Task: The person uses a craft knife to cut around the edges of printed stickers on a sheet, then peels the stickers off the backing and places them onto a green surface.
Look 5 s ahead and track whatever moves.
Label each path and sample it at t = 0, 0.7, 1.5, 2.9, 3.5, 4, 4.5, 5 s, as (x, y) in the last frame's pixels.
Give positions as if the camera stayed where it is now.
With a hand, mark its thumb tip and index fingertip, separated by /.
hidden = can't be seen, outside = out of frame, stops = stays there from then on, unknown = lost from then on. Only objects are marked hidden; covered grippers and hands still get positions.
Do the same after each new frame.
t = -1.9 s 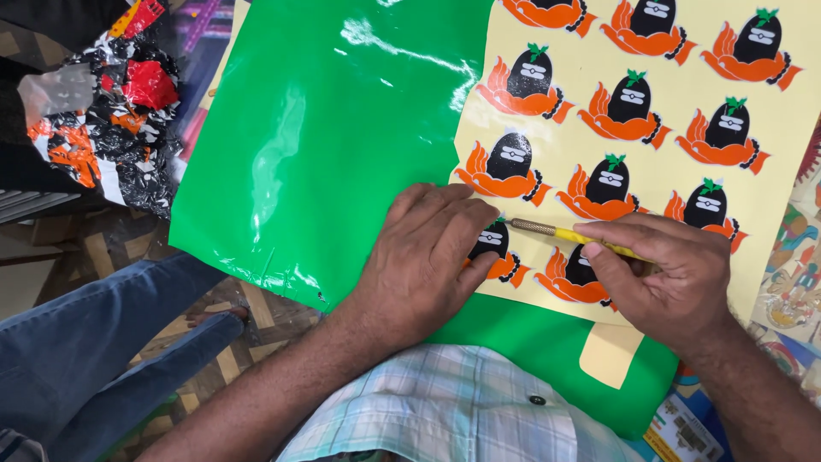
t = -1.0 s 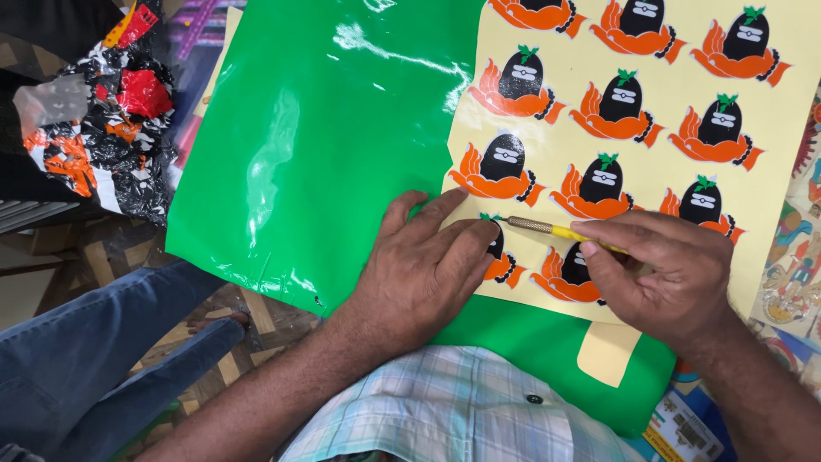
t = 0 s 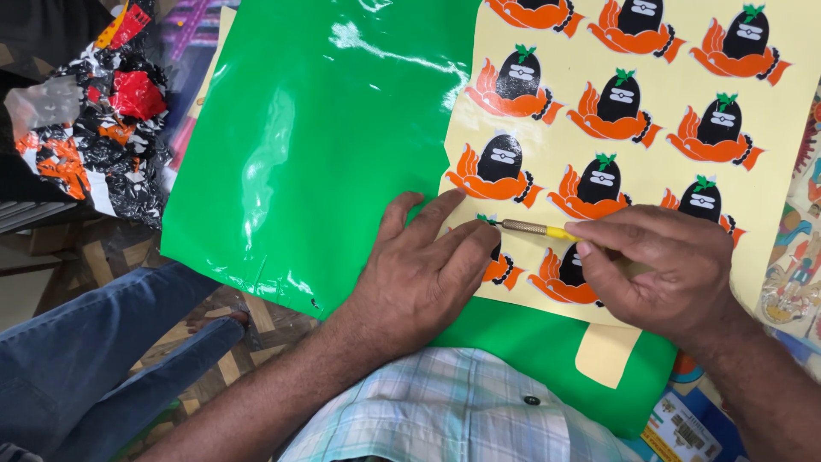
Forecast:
yellow craft knife: (562, 234) (560, 239) (565, 248) (555, 244) (574, 233) (598, 238) (587, 247) (582, 247)
small green leaf sticker: (486, 219) (495, 222) (506, 225) (503, 210) (517, 206) (543, 198) (525, 224) (516, 226)
left hand: (480, 266)/(486, 231) (486, 260)/(487, 225) (487, 265)/(487, 224) (487, 255)/(495, 223) (492, 250)/(492, 221) (515, 214)/(496, 138) (506, 232)/(502, 135) (496, 224)/(496, 152)
right hand: (583, 242)/(577, 222) (581, 253)/(582, 242) (588, 256)/(584, 244) (576, 258)/(579, 252) (596, 244)/(599, 233) (613, 250)/(624, 229) (605, 255)/(608, 236) (601, 258)/(596, 237)

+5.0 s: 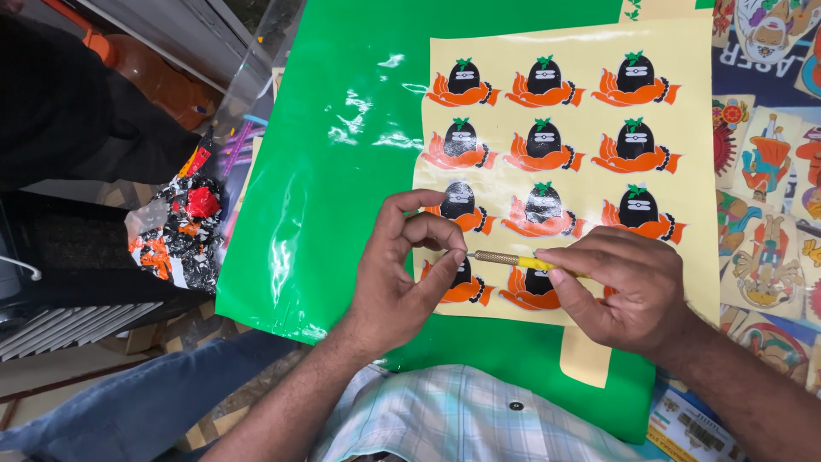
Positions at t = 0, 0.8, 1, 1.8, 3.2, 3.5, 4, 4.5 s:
yellow craft knife: (536, 264) (546, 248) (547, 247) (543, 250) (528, 251) (532, 250) (531, 282) (530, 280)
small green leaf sticker: (459, 254) (462, 222) (463, 223) (466, 231) (452, 233) (457, 232) (462, 257) (462, 257)
left hand: (455, 258)/(438, 199) (447, 236)/(432, 195) (448, 236)/(433, 195) (453, 236)/(438, 206) (441, 237)/(424, 206) (423, 246)/(412, 213) (456, 292)/(438, 226) (455, 292)/(434, 231)
right hand: (555, 271)/(545, 253) (567, 260)/(557, 239) (570, 259)/(561, 235) (565, 260)/(556, 239) (552, 261)/(539, 241) (554, 261)/(540, 239) (553, 292)/(541, 271) (548, 292)/(541, 273)

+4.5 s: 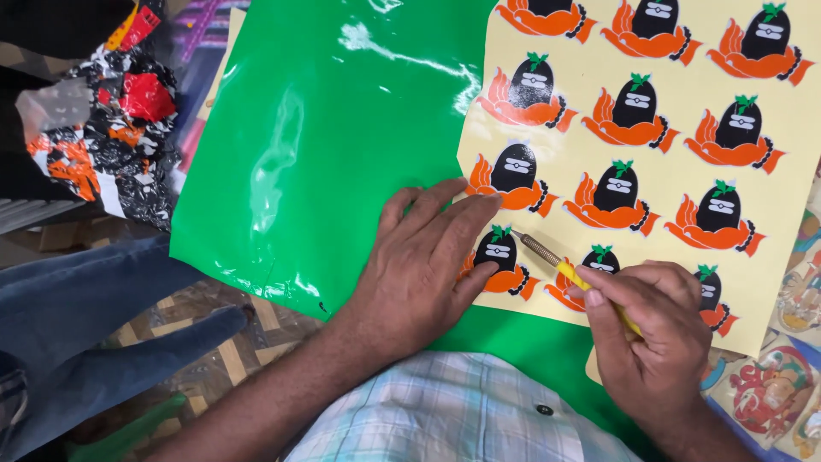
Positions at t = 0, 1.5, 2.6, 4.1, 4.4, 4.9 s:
yellow craft knife: (573, 276) (570, 278) (568, 278) (552, 276) stops
left hand: (491, 273)/(492, 201) (495, 272)/(497, 207) (495, 268)/(503, 218) (505, 276)/(507, 229) stops
right hand: (591, 292)/(590, 272) (585, 294)/(584, 273) (584, 298)/(585, 277) (567, 302)/(567, 278) stops

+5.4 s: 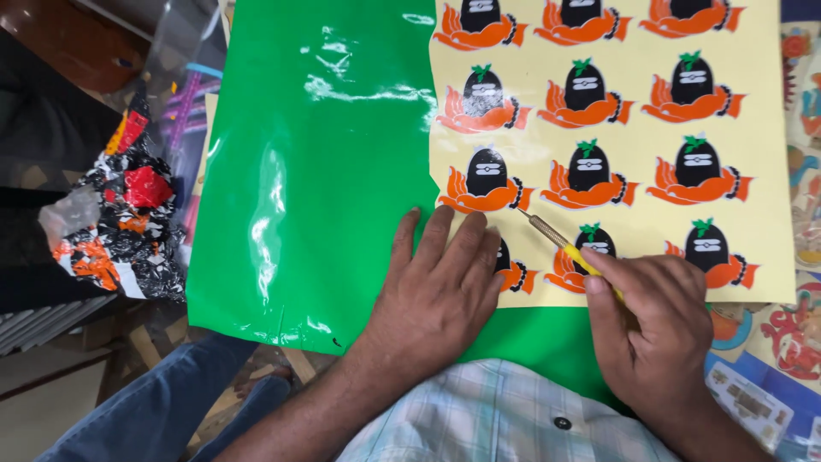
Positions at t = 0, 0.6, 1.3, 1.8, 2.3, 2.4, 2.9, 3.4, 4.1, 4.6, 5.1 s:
yellow craft knife: (576, 255) (606, 256) (770, 325) (718, 377) (696, 318) (710, 309) (662, 280) (721, 274) (714, 336) (818, 91) outside
cream sheet of orange and black stickers: (586, 133) (586, 133) (586, 133) (567, 161) (556, 160) stops
left hand: (497, 282)/(489, 233) (503, 307)/(487, 238) (512, 380)/(499, 374) (579, 402)/(574, 302) (584, 344)/(571, 265) (583, 336)/(571, 258) (586, 316)/(577, 241) (587, 351)/(576, 280) (536, 368)/(483, 277) (594, 208)/(546, 138) outside
right hand: (591, 279)/(589, 254) (618, 278)/(620, 251) (777, 324)/(759, 293) (678, 365)/(677, 325) (665, 324)/(659, 279) (670, 299)/(666, 267) (633, 265)/(629, 244) (697, 256)/(693, 232) (689, 334)/(703, 311) (793, 103)/(816, 44) outside

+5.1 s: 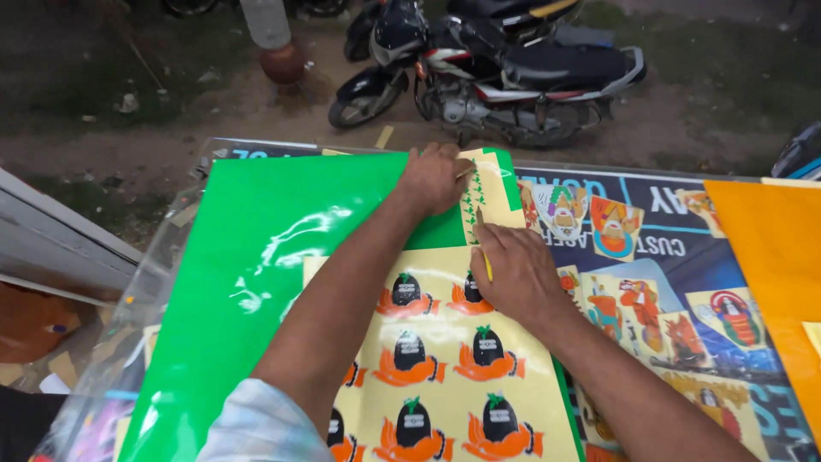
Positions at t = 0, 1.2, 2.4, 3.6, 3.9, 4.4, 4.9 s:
yellow craft knife: (484, 249) (477, 240) (474, 236) (479, 216) stops
left hand: (466, 184)/(470, 166) (467, 178)/(474, 156) (463, 172)/(468, 152) (456, 199)/(479, 191) (458, 199)/(479, 191) (457, 200)/(478, 192) (456, 197)/(482, 178)

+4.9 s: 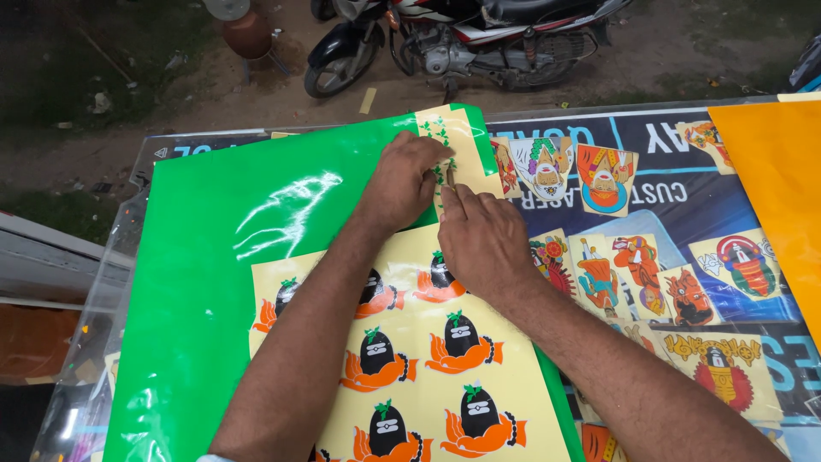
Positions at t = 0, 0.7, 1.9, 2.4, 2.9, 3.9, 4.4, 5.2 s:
yellow craft knife: (450, 190) (460, 206) outside (397, 436) (388, 428) (415, 446) stops
cream sheet of orange and black stickers: (382, 393) (382, 393) (364, 382) (422, 390) (427, 390) (439, 413) stops
small green leaf sticker: (450, 166) (445, 158) (380, 426) (344, 406) (338, 416) (364, 435) stops
left hand: (425, 176)/(450, 151) (372, 128)/(373, 82) outside outside/(344, 444) outside outside outside outside
right hand: (447, 222)/(454, 189) (455, 236)/(453, 217) outside outside/(396, 440) (428, 445)/(387, 433) outside/(417, 450) stops

